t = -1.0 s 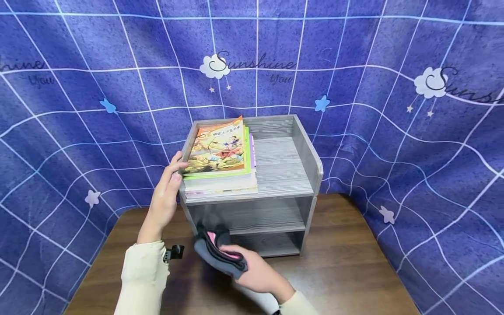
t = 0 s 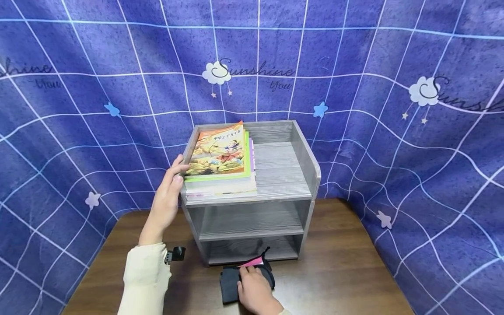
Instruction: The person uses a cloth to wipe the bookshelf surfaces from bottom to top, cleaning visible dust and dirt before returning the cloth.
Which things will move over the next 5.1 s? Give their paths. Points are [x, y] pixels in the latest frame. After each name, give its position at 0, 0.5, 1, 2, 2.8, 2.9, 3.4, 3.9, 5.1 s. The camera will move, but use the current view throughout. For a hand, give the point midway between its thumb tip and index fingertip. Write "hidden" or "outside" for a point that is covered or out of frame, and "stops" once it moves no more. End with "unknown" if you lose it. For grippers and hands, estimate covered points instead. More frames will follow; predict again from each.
dark gray cloth with pink lining: [245, 279] [244, 274] [244, 274] [249, 277] [270, 156] [269, 157] [264, 153] [262, 148] hidden
right hand: [233, 279] [241, 280] [242, 277] [253, 272] [255, 169] [257, 167] [254, 162] [254, 154] unknown

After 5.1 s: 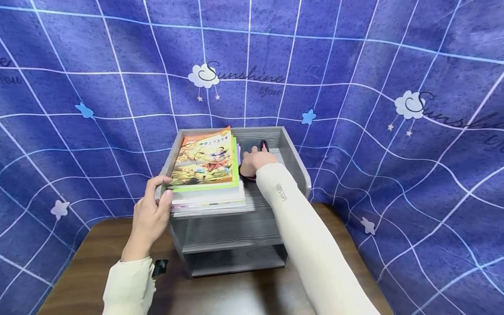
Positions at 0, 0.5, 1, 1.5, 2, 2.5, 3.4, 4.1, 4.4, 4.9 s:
dark gray cloth with pink lining: hidden [257, 179] [256, 175] [256, 171] [258, 159] [261, 156] [266, 151] [276, 183] [274, 188] [248, 154]

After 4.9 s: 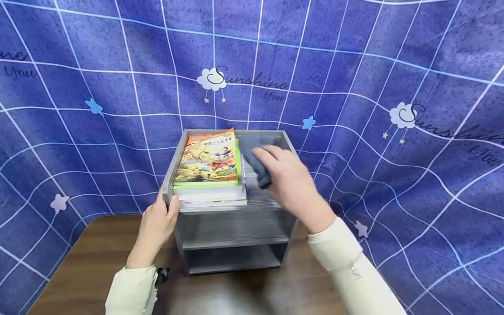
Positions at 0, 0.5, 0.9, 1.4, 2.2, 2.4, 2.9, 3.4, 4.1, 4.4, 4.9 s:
dark gray cloth with pink lining: [257, 154] [159, 175] [164, 160] [176, 138] [172, 152] [165, 173] [177, 139] [187, 131] [236, 130] [262, 131] [281, 129]
left hand: [168, 191] [167, 206] [168, 201] [169, 199] [170, 200] [168, 206] [169, 200] stops
right hand: [250, 171] [168, 185] [167, 159] [183, 142] [177, 163] [168, 180] [182, 148] [195, 140] [242, 134] [268, 131] [287, 135]

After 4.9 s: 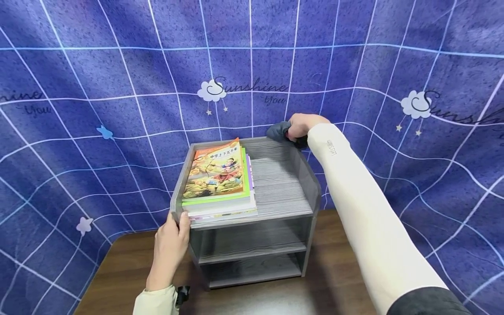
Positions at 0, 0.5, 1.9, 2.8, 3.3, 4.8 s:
dark gray cloth with pink lining: [284, 133] [292, 151] [291, 151] [290, 159] [299, 171] [309, 214]
right hand: [291, 138] [298, 155] [293, 152] [292, 159] [301, 178] [309, 222]

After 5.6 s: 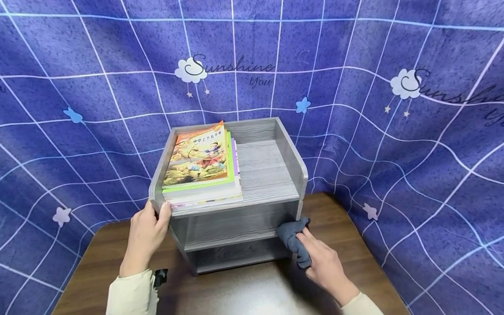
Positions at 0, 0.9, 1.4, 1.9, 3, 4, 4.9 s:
dark gray cloth with pink lining: [295, 239] [299, 246] [294, 264] [325, 224] [305, 234] [291, 269] [172, 227]
left hand: [159, 205] [159, 206] [159, 205] [158, 205] [158, 204] [154, 177] [158, 183]
right hand: [296, 243] [295, 250] [290, 268] [323, 226] [295, 244] [282, 272] [169, 236]

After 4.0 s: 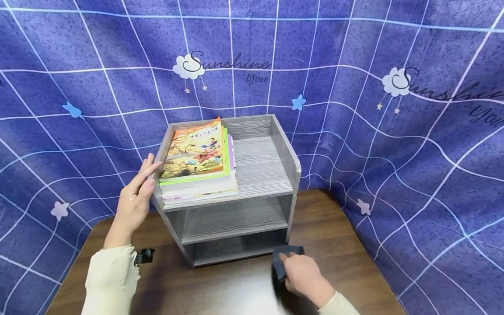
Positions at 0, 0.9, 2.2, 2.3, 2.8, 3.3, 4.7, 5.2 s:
dark gray cloth with pink lining: [285, 262] [170, 219] [275, 207] [286, 208] [251, 226] [173, 219] [266, 203] [285, 206]
right hand: [277, 264] [166, 228] [272, 213] [281, 212] [247, 234] [175, 226] [265, 210] [279, 215]

